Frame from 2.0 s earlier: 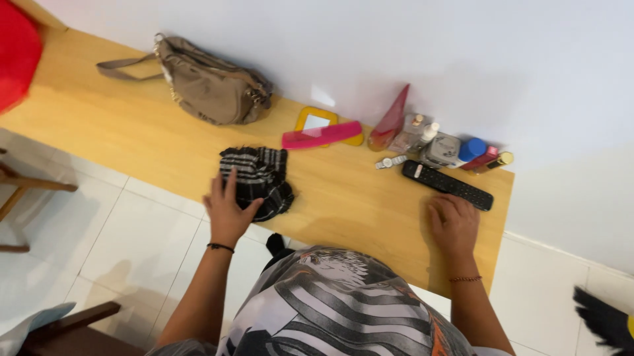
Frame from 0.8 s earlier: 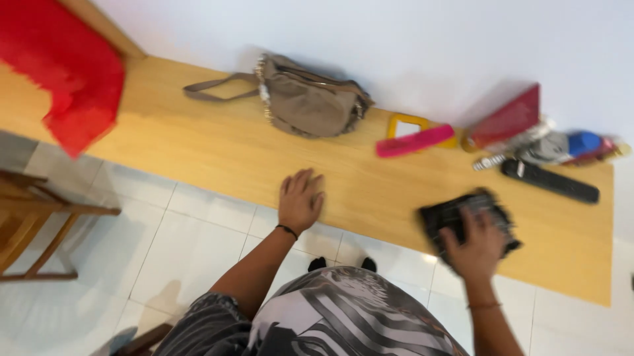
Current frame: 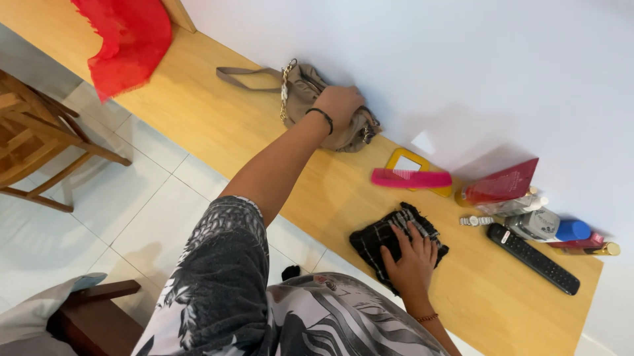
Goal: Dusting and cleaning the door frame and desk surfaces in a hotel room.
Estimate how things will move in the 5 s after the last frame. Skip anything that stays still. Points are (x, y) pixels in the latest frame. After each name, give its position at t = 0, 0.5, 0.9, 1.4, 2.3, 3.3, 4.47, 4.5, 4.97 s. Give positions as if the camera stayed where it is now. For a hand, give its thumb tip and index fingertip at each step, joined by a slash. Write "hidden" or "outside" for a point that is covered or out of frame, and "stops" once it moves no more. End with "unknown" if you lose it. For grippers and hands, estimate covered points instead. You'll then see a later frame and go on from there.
black plaid cleaning cloth: (396, 245) (395, 242) (363, 239) (266, 179) (179, 106) (208, 118) (236, 139) (247, 146) (271, 166)
taupe handbag with chain: (327, 111) (347, 119) stops
red sheer curtain: (129, 42) (129, 42) (129, 42) (129, 42) (129, 42) outside outside outside outside
left hand: (349, 113)/(356, 107) (377, 125)/(382, 118) (327, 138)/(331, 109) (210, 165)/(212, 141) (151, 130)/(148, 108) (154, 70)/(158, 49) (146, 70)/(148, 60) stops
right hand: (383, 247)/(395, 227) (383, 248)/(393, 227) (351, 243)/(361, 221) (258, 188)/(262, 164) (172, 116)/(167, 95) (200, 121)/(213, 104) (232, 139)/(249, 120) (240, 147)/(258, 129) (261, 162)/(284, 151)

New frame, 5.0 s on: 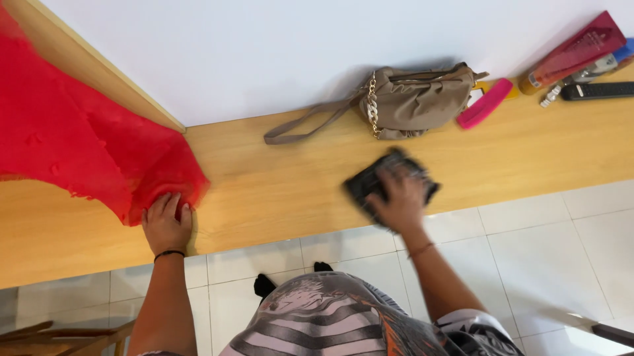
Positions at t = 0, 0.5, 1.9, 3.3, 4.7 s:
black plaid cleaning cloth: (390, 188) (363, 187) (308, 228) (574, 173) (434, 168)
red sheer curtain: (79, 133) (81, 121) stops
left hand: (187, 205)/(178, 195) (215, 213)/(203, 198) (247, 238)/(255, 210) (404, 187)/(402, 158) (283, 192)/(280, 172)
right hand: (377, 193)/(391, 167) (349, 196)/(355, 174) (315, 224)/(330, 224) (583, 170)/(573, 168) (411, 169)/(425, 157)

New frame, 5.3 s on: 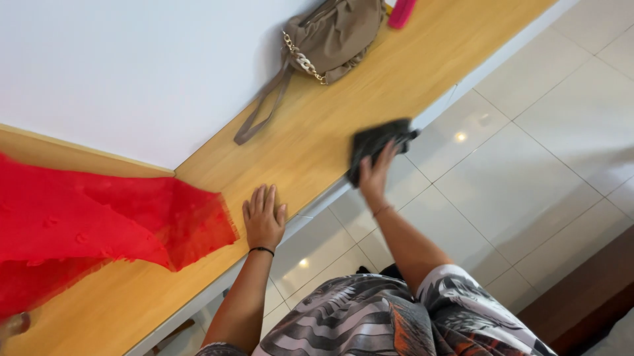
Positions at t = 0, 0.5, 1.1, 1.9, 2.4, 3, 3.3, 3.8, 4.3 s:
black plaid cleaning cloth: (379, 146) (402, 143) (500, 21) outside (397, 153) (294, 226) (258, 175) (281, 174) (312, 166)
left hand: (284, 205)/(273, 186) (286, 201)/(274, 180) (309, 181)/(281, 180) (312, 194)/(283, 193) (310, 203)/(280, 200) (249, 249)/(226, 242) (250, 250)/(227, 242) stops
right hand: (362, 160)/(387, 142) (404, 140)/(413, 131) (488, 39)/(491, 19) outside (393, 156)/(380, 123) (284, 225)/(267, 207) (247, 175)/(234, 159) (267, 184)/(259, 163) (296, 179)/(289, 155)

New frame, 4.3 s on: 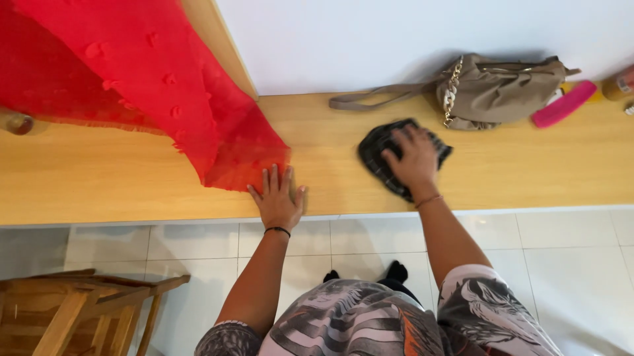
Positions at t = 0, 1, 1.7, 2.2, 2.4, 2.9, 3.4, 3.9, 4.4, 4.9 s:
black plaid cleaning cloth: (402, 156) (457, 187) outside outside (569, 217) outside (534, 175) (583, 170) outside (567, 193)
left hand: (303, 188)/(288, 167) (298, 185)/(285, 165) (426, 188)/(412, 167) (417, 186)/(404, 167) (416, 186)/(403, 167) (421, 187)/(405, 165) (422, 198)/(408, 171) (421, 197)/(399, 172) (419, 188)/(392, 173) (429, 192)/(399, 179)
right hand: (380, 157)/(390, 134) (445, 190)/(454, 167) (624, 178)/outside outside (596, 204)/(574, 192) outside (508, 174)/(530, 153) (564, 167)/(580, 149) outside (551, 211)/(556, 183)

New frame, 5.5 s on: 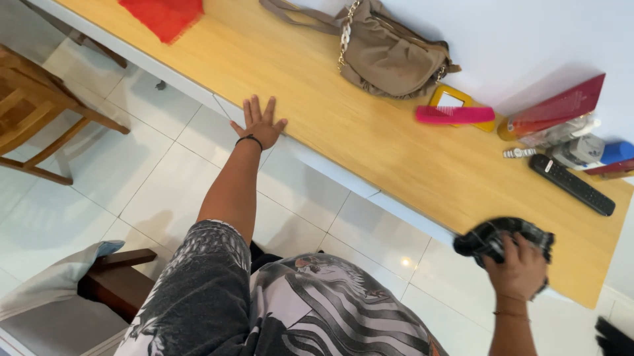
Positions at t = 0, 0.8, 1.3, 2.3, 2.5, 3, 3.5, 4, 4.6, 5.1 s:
black plaid cleaning cloth: (505, 251) (333, 154) (282, 124) (225, 15) (234, 24) (195, 75) (111, 52) (45, 3) outside outside
left hand: (286, 120)/(272, 98) (275, 154)/(269, 126) (181, 199)/(172, 170) (153, 92)/(129, 64) (162, 66)/(142, 37) (160, 57)/(164, 36) (56, 84)/(56, 67) (29, 41)/(14, 16) outside outside
right hand: (484, 252)/(499, 232) (319, 156)/(328, 132) (262, 119)/(278, 98) (211, 6)/outside (223, 20)/(226, 0) (189, 85)/(185, 61) (106, 57)/(91, 39) outside outside outside

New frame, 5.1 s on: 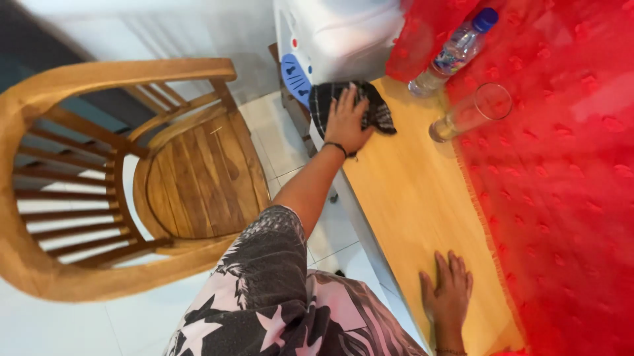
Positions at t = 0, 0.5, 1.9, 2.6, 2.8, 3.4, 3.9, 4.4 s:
black plaid cleaning cloth: (350, 112) (371, 160) (337, 114) (327, 127) (322, 108) (373, 278) (483, 317) (476, 291)
left hand: (373, 131)/(367, 101) (378, 188)/(392, 166) (345, 140)/(346, 121) (345, 161)/(335, 142) (329, 137)/(323, 122) (367, 259)/(369, 246) (379, 240)/(392, 210) (342, 213)/(371, 177)
right hand: (422, 273)/(438, 254) (423, 266)/(443, 250) (454, 298)/(472, 285) (452, 292)/(473, 281) (454, 294)/(475, 282) (430, 308)/(452, 285) (481, 332)/(493, 323) (443, 273)/(474, 268)

